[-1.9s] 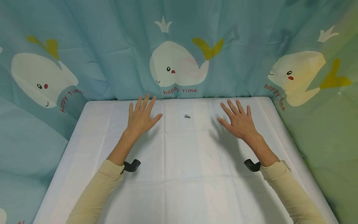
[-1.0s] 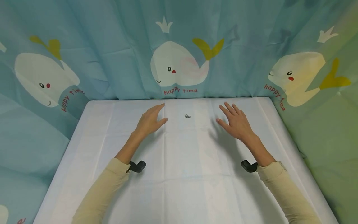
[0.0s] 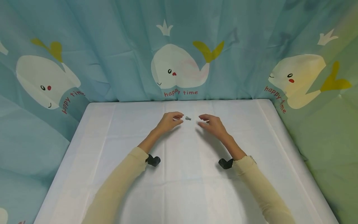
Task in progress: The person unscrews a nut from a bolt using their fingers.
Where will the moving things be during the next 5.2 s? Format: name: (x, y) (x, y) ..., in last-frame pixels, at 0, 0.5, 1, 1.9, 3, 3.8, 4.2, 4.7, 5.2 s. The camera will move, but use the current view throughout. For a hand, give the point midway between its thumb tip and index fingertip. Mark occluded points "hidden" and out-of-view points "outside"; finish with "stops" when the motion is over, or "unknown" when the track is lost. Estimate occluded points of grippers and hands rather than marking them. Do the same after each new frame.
small silver nut: (187, 118) (187, 118) (188, 119) (187, 119) (191, 122) (194, 122) stops
left hand: (183, 118) (186, 118) (186, 118) (186, 118) (190, 123) (193, 124) stops
right hand: (199, 120) (193, 121) (190, 120) (188, 119) (193, 123) stops

